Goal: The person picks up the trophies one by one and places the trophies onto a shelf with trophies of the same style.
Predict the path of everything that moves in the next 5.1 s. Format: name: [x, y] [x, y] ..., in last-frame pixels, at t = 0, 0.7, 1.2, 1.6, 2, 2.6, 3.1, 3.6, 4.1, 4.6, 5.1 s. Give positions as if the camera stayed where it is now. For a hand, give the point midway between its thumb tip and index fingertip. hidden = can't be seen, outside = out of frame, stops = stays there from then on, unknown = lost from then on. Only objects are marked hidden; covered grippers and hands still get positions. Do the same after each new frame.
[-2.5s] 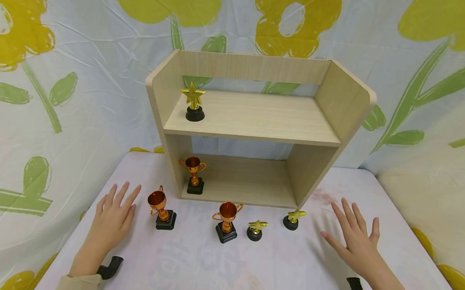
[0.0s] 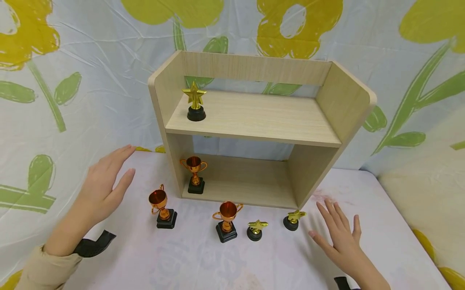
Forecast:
left hand: [141, 160] [148, 140] [155, 126] [156, 119] [153, 111] [152, 89] [165, 68] [167, 60] [167, 68] [172, 70] [173, 70]
right hand: [320, 219] [316, 220] [311, 220] [312, 216] [311, 214] [306, 210] [303, 211] stops

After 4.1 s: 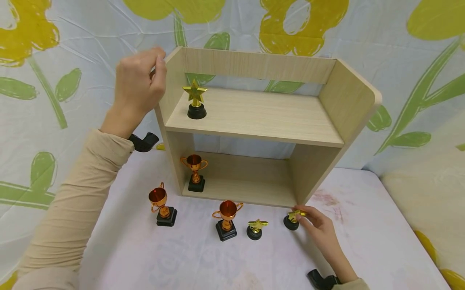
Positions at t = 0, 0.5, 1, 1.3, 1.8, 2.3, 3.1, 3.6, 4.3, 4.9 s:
right hand: [303, 213] [305, 214] [304, 214] [304, 213] [305, 213] [306, 211] [307, 207] [308, 206] [308, 203] [307, 201]

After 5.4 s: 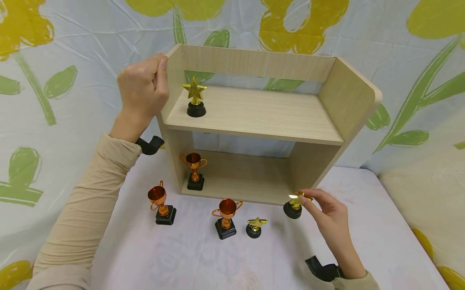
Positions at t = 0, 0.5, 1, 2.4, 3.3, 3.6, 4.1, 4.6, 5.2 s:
gold star trophy with round black base: [294, 206] [292, 205] [292, 204] [295, 202] [293, 198] [291, 196] [289, 194] [286, 191] [284, 188]
right hand: [308, 196] [306, 195] [305, 194] [309, 191] [307, 187] [306, 185] [303, 183] [301, 180] [298, 176]

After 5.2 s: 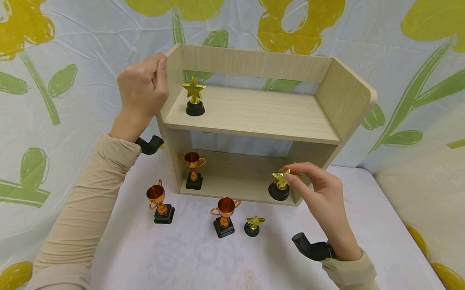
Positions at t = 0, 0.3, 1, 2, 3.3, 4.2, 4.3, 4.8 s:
gold star trophy with round black base: [280, 185] [279, 184] [274, 179] [270, 170] [268, 149] [264, 135] [263, 134] [264, 120]
right hand: [293, 174] [292, 173] [287, 168] [283, 158] [281, 133] [276, 118] [276, 116] [277, 100]

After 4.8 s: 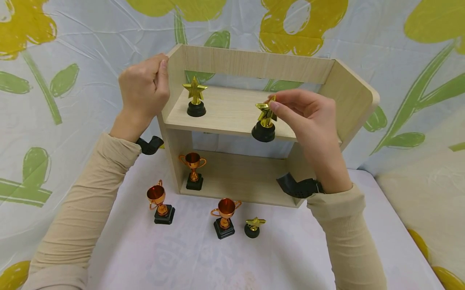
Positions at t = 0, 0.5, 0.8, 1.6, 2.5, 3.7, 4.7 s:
gold star trophy with round black base: [265, 122] [264, 111] [262, 107] [255, 111] [252, 109] stops
right hand: [278, 102] [276, 91] [274, 88] [266, 93] [262, 92] [279, 109] [297, 138]

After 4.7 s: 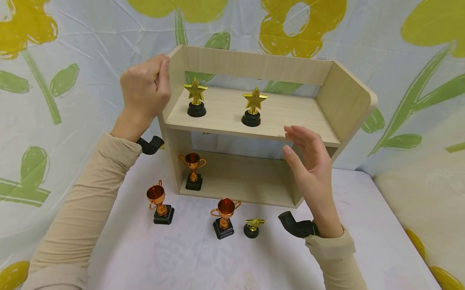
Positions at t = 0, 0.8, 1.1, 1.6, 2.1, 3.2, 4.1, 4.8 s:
right hand: [296, 139] [295, 161] [291, 171] [287, 184] [285, 193] [273, 199] [266, 212] [266, 218]

